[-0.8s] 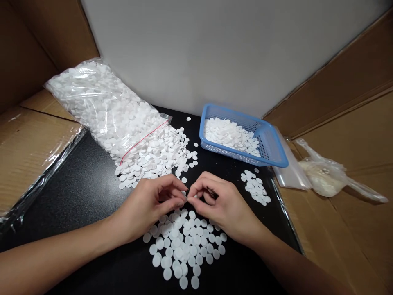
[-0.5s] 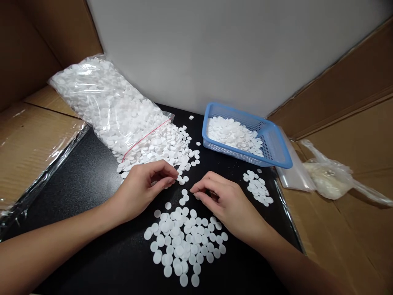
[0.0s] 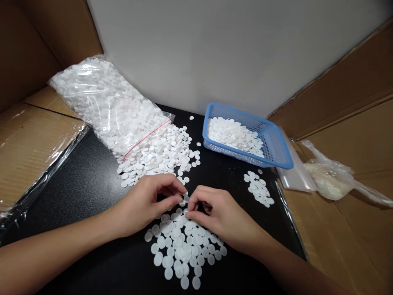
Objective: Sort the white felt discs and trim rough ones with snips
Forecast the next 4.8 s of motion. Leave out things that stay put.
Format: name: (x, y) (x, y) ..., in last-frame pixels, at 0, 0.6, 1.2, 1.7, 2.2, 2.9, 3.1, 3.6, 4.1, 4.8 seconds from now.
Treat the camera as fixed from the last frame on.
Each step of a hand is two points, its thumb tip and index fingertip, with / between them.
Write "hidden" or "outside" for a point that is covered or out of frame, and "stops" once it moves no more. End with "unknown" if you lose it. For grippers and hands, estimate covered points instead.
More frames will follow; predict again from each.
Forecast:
small dark metal snips: hidden hidden (210, 196) (216, 194) (194, 191) (191, 196) stops
left hand: (184, 200)/(188, 198) (189, 196)/(187, 188) (188, 190)/(190, 188) (187, 192)/(188, 192) (184, 189)/(183, 183) (187, 193)/(185, 191) stops
right hand: (188, 211)/(191, 214) (204, 178)/(200, 185) (192, 194)/(189, 196) (199, 191)/(195, 196) (199, 195)/(187, 169) (196, 196)/(182, 181) stops

